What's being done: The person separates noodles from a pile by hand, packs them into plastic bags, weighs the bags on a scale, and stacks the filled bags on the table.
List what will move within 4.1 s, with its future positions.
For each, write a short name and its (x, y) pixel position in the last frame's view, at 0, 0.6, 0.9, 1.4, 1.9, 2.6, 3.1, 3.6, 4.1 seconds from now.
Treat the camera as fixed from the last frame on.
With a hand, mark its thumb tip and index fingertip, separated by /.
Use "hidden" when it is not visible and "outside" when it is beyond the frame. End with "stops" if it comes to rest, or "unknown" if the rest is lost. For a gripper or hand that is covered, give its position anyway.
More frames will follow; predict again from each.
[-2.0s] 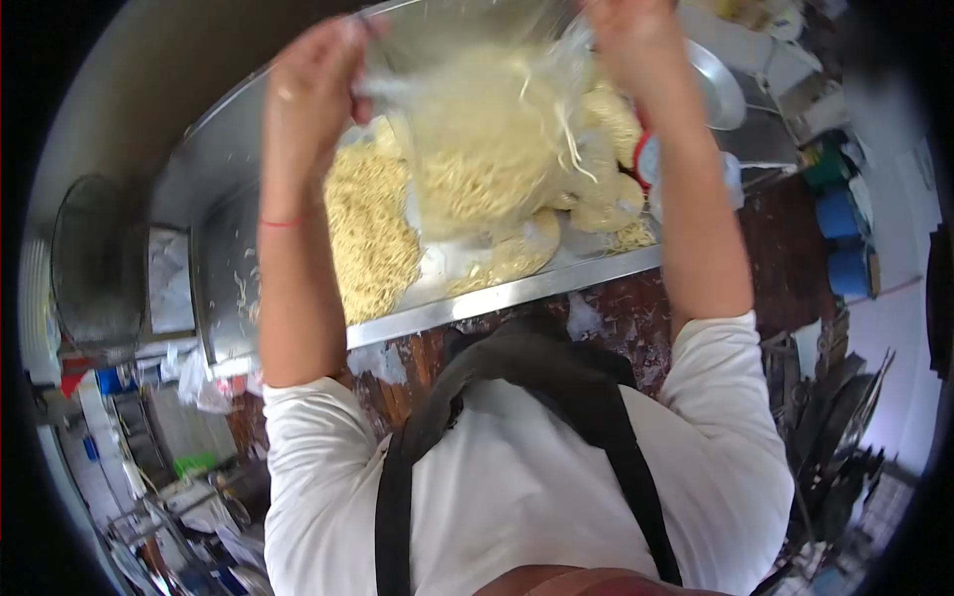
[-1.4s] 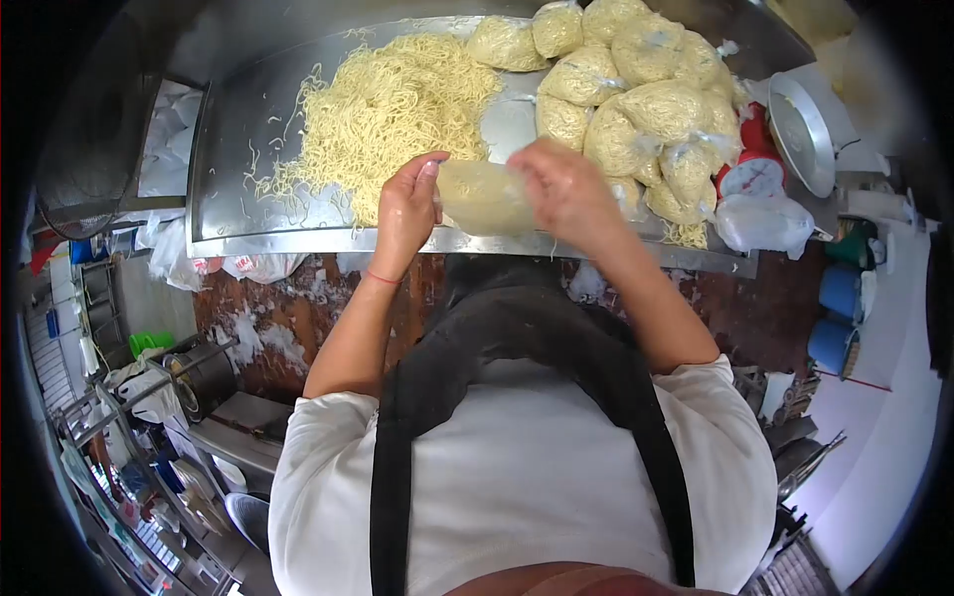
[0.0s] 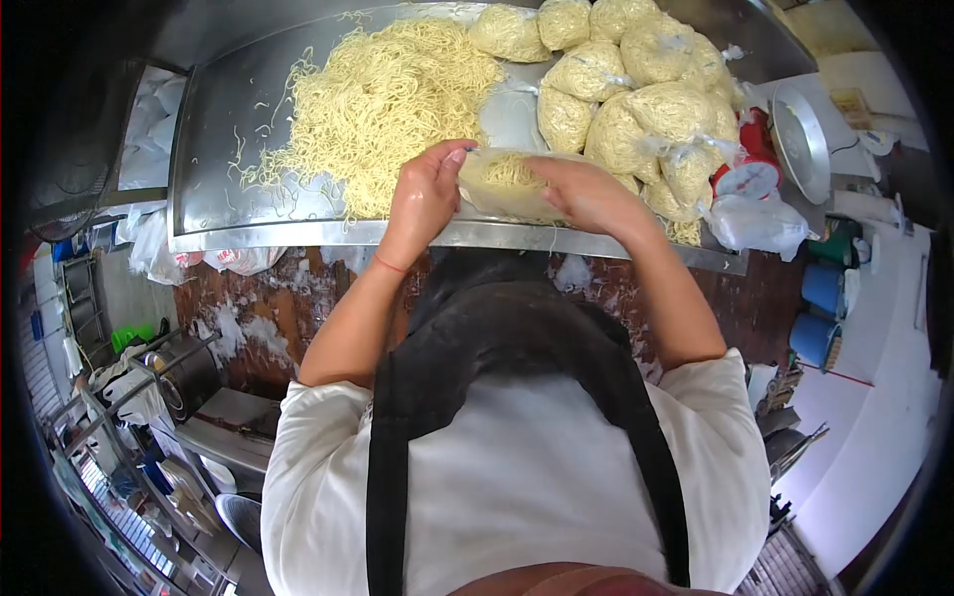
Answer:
clear plastic bag of noodles: (507, 185) (501, 177) (505, 183) (513, 185) (490, 134) (504, 198) (506, 190) (531, 197) (708, 82)
left hand: (462, 152)/(474, 150) (468, 127)/(474, 140) (496, 180)/(493, 140) (502, 135)/(506, 131) (454, 106)/(473, 128) (499, 177)/(509, 170) (489, 168)/(490, 145) (549, 169)/(554, 161) (766, 73)/(763, 68)
right hand: (550, 192)/(532, 162) (515, 213)/(518, 165) (482, 180)/(478, 159) (495, 180)/(505, 167) (506, 147)/(506, 129) (503, 154)/(503, 143) (499, 174)/(500, 158) (555, 155)/(556, 154) (804, 262)/(814, 254)

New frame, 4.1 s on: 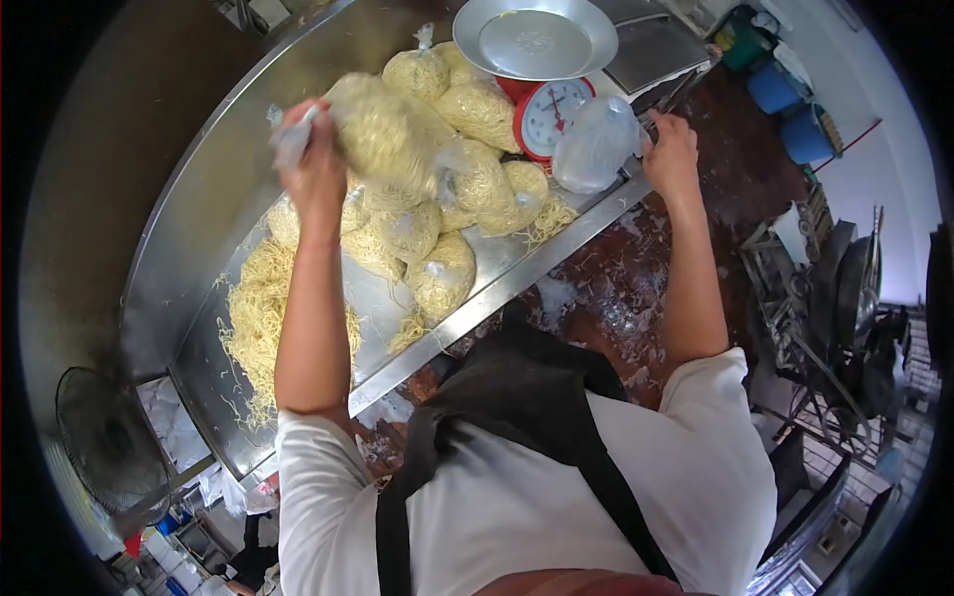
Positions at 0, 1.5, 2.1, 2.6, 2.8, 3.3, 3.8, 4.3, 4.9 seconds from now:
clear plastic bag of noodles: hidden (262, 432) (308, 451) (234, 420) (186, 363) (194, 405) (228, 405) (243, 418) (216, 428)
large handful of yellow noodles: hidden hidden (252, 306) (162, 343) (148, 383) (202, 407) (227, 405) hidden hidden
left hand: (324, 113)/(326, 108) (236, 426)/(235, 418) (272, 458)/(270, 450) (202, 429)/(202, 416) (164, 385)/(166, 387) (224, 435)/(222, 434) (239, 420)/(242, 419) (247, 417)/(230, 408) (219, 441)/(208, 433)
right hand: (653, 136)/(653, 114) (265, 402)/(248, 385) (259, 315)/(249, 289) (154, 345)/(144, 313) (139, 386)/(128, 356) (188, 404)/(193, 393) (258, 397)/(252, 390) (267, 396)/(248, 389) (275, 322)/(263, 309)

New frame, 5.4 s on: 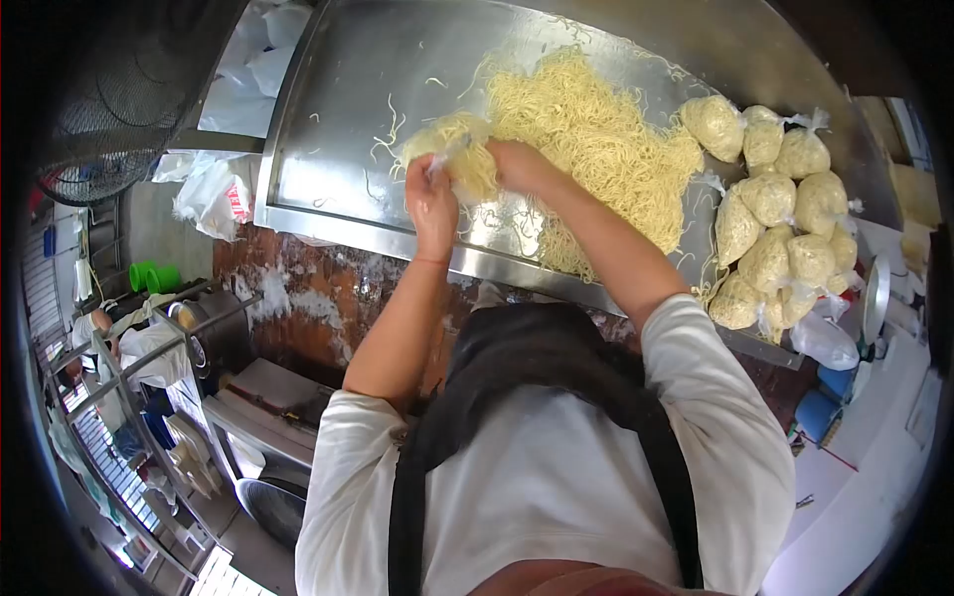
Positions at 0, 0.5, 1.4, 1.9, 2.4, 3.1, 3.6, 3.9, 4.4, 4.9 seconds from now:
clear plastic bag of noodles: (452, 156) (463, 163) (471, 171) (462, 189) (620, 206) (888, 318) (887, 314) (885, 315) (885, 321) (860, 335)
left hand: (444, 167)/(442, 163) (416, 129)/(424, 131) (450, 179)/(443, 151) (406, 151)/(423, 152) (622, 158)/(617, 174) (908, 310)/(904, 311) (911, 318)/(910, 302) (906, 322)/(915, 306) (907, 322)/(907, 308) unknown
right hand: (496, 177)/(486, 147) (510, 173)/(504, 131) (649, 186)/(639, 178) (469, 137)/(453, 113) (716, 218)/(706, 192) (877, 383)/(885, 380) (832, 388)/(838, 379) (824, 388)/(829, 381) (810, 386)/(813, 377) (767, 343)/(768, 331)

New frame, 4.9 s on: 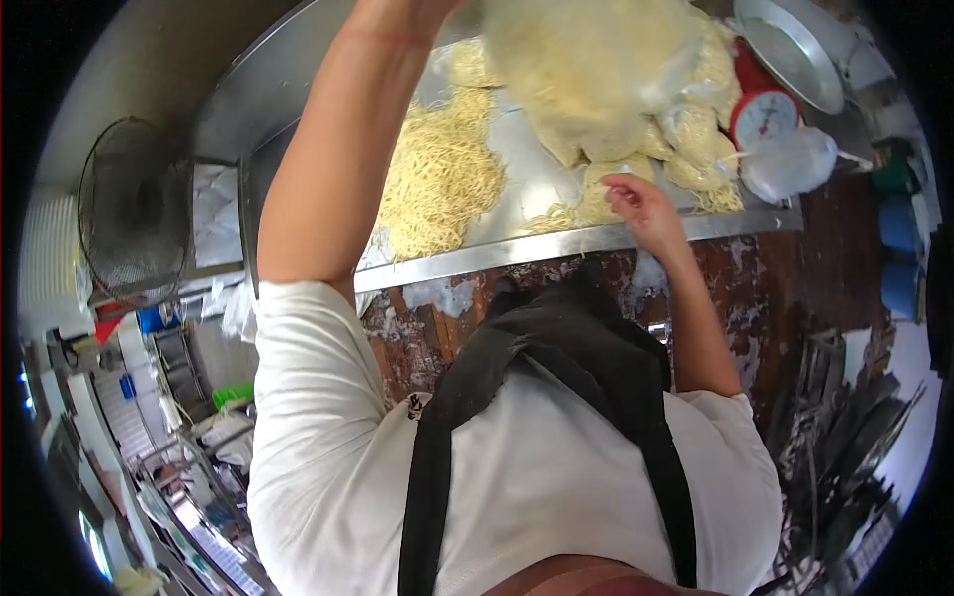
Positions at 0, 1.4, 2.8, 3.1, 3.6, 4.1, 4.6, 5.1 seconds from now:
clear plastic bag of noodles: (589, 60) (327, 217) (327, 217) (327, 217) (327, 217) (327, 217) (317, 227) (290, 227)
small handful of yellow noodles: hidden (370, 138) (440, 131) (363, 114) (427, 102) (449, 165) (384, 189) (295, 235)
left hand: outside (426, 193)/(434, 174) (403, 159)/(412, 160) (326, 124)/(339, 109) (376, 155)/(388, 155) (367, 207)/(338, 186) (296, 234)/(299, 230) (272, 214)/(281, 216)
right hand: (594, 198)/(587, 185) (368, 122)/(366, 113) (425, 130)/(436, 102) (369, 144)/(361, 113) (432, 99)/(433, 78) (435, 160)/(438, 151) (370, 193)/(373, 179) (307, 236)/(294, 220)

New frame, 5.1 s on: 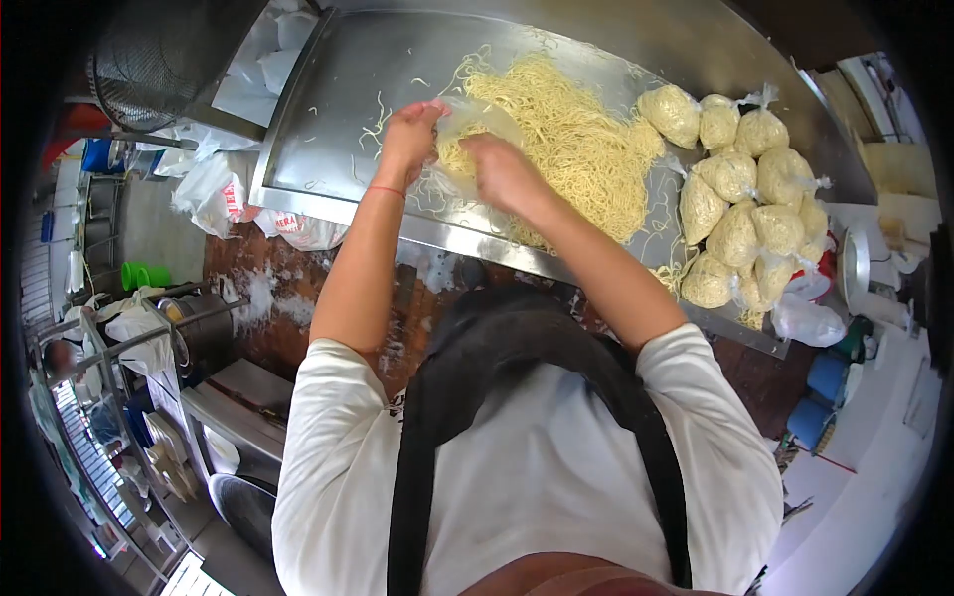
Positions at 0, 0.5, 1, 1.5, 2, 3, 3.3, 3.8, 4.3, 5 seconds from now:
clear plastic bag of noodles: (471, 142) (485, 168) (494, 194) (483, 181) (485, 188) (492, 221) (479, 227) (493, 228) (601, 212) (784, 178)
left hand: (442, 105)/(449, 115) (420, 164)/(418, 162) (426, 162)/(436, 163) (468, 181)/(467, 162) (449, 167)/(450, 158) (479, 191)/(479, 188) (466, 199)/(469, 186) (494, 182)/(500, 176) (663, 188)/(671, 189) (826, 205)/(827, 196)
right hand: (479, 165)/(469, 133) (552, 152)/(542, 144) (556, 170)/(559, 140) (461, 176)/(464, 140) (482, 188)/(485, 180) (486, 169)/(486, 171) (476, 191)/(475, 174) (500, 196)/(502, 182) (705, 231)/(709, 223) (823, 348)/(823, 347)

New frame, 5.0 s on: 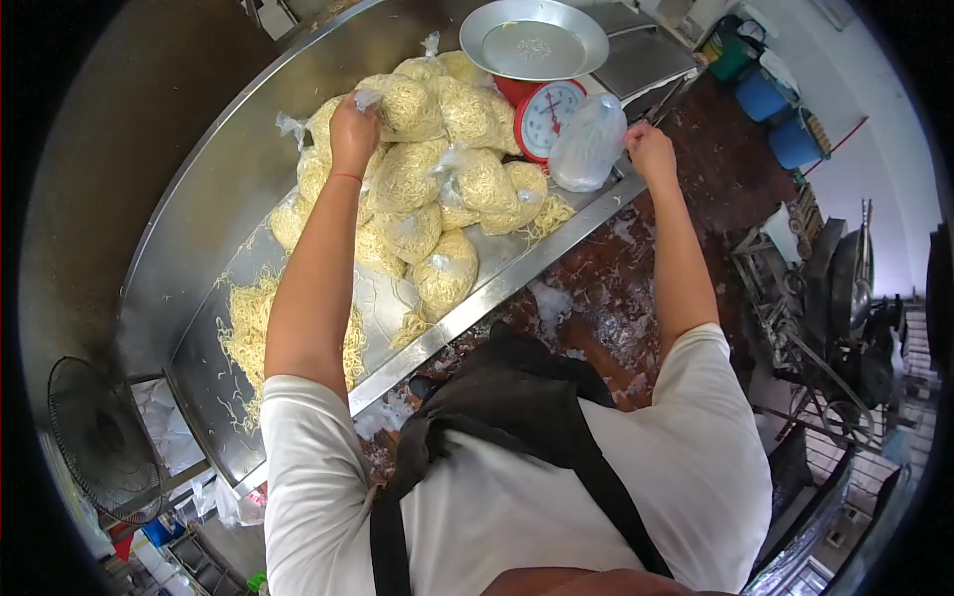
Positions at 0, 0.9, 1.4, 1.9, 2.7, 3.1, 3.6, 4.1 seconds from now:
empty clear plastic bag: hidden (609, 119) (659, 80) (496, 246) (240, 428) (243, 443) (231, 407) (237, 417)
left hand: (375, 103)/(370, 95) (382, 168)/(366, 139) (405, 201)/(402, 186) (358, 225)/(438, 249) (206, 428)/(206, 422) (216, 439)/(215, 431) (202, 415)/(203, 405) (205, 431)/(205, 423)
right hand: (628, 140)/(631, 138) (637, 124)/(642, 122) (689, 105)/(686, 95) (462, 229)/(445, 214) (292, 357)/(268, 320) (291, 324)/(281, 298) (279, 347)/(265, 310) (291, 360)/(273, 318)

